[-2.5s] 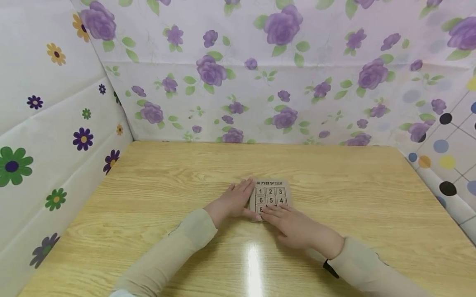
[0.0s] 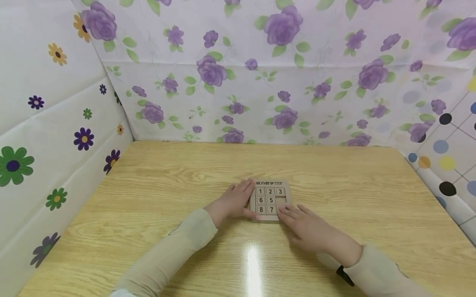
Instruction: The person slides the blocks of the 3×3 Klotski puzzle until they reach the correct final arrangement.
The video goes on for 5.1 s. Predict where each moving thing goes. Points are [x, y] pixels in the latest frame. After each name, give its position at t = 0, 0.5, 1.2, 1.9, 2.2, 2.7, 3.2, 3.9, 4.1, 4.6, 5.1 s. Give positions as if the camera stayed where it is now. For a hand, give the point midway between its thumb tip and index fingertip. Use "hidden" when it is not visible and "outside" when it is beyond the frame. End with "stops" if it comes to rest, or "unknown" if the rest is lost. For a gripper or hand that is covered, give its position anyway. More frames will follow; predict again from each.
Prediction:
wooden number 5 tile: [271, 200] [271, 200] [273, 200] [280, 201] hidden hidden hidden [281, 199] stops
wooden number 6 tile: [261, 200] [261, 200] [261, 200] [261, 200] [262, 200] [269, 200] stops
wooden number 8 tile: [261, 210] [261, 210] [261, 210] [261, 210] [261, 210] [261, 210] [261, 210] [262, 209] [262, 205] [261, 200] [261, 200]
right hand: [281, 222] [277, 220] [271, 212] [272, 212] [262, 212] [268, 212] [271, 213] [264, 218] [263, 214] [262, 210] [271, 216]

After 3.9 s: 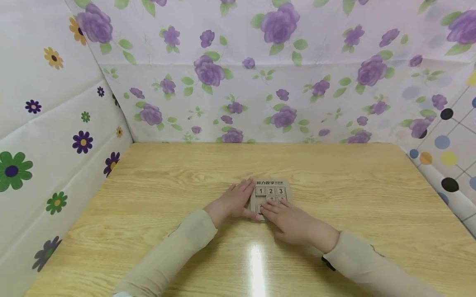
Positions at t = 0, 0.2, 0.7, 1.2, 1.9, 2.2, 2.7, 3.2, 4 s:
wooden number 4 tile: hidden hidden hidden hidden hidden hidden [282, 209] [274, 209] [272, 209]
wooden number 8 tile: [262, 209] [262, 205] [261, 200] stops
right hand: [264, 218] [263, 214] [262, 210] [271, 216] [262, 219] [264, 219] [283, 219] [276, 220] [281, 210]

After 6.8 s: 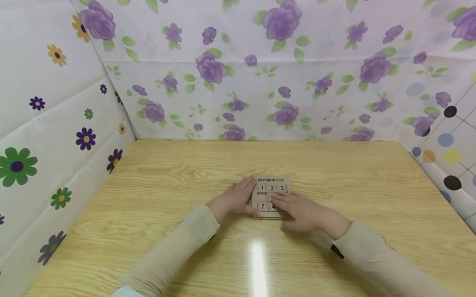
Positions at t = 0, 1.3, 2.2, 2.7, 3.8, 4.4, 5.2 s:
wooden number 4 tile: [273, 206] hidden [263, 207] stops
wooden number 5 tile: hidden hidden hidden [284, 207] [273, 206] stops
right hand: [272, 209] [266, 211] [268, 218] [280, 216] [280, 208] [284, 219] [275, 211]

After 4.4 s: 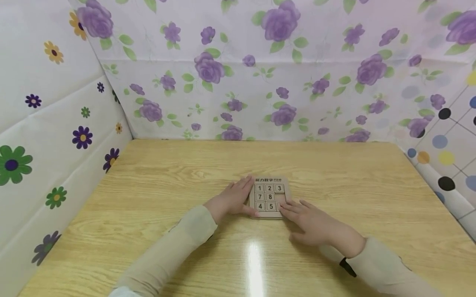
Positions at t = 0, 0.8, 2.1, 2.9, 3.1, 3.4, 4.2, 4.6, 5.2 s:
wooden number 5 tile: [271, 206] [271, 206] [271, 206] hidden hidden hidden [269, 206] [260, 206] [260, 206]
wooden number 7 tile: [260, 197] [260, 197] [267, 197] stops
wooden number 8 tile: [270, 197] [273, 196] hidden [280, 196] stops
right hand: [282, 219] [272, 211] [266, 211] [263, 220] [262, 218] [261, 211] [270, 217] [260, 218] [277, 216]

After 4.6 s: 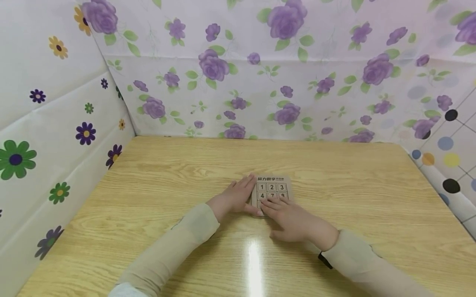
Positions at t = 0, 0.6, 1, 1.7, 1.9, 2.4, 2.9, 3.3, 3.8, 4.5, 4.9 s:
wooden number 6 tile: hidden [283, 205] [276, 206] stops
wooden number 7 tile: [272, 196] [272, 196] [272, 196] [272, 196] [272, 196] [272, 196] [272, 196] [272, 196] [277, 196] [282, 197] hidden
right hand: [263, 217] [279, 215] [276, 216] [272, 214] [276, 210] [278, 216] [277, 217] [272, 209] [273, 208] [274, 210] [261, 212]

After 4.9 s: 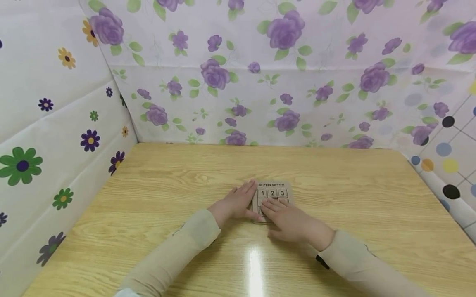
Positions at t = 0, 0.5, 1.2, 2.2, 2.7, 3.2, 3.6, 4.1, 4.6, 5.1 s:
wooden number 4 tile: [263, 201] [273, 202] stops
wooden number 5 tile: [264, 211] [264, 211] [264, 210] [263, 201] stops
wooden number 6 tile: [274, 211] [274, 211] [274, 211] [274, 211] [273, 211] [269, 211] [265, 211] stops
wooden number 8 tile: hidden hidden hidden hidden hidden hidden hidden [284, 211] [275, 211] [274, 211]
right hand: [262, 217] [272, 216] [265, 223] [270, 216] [276, 219] unknown

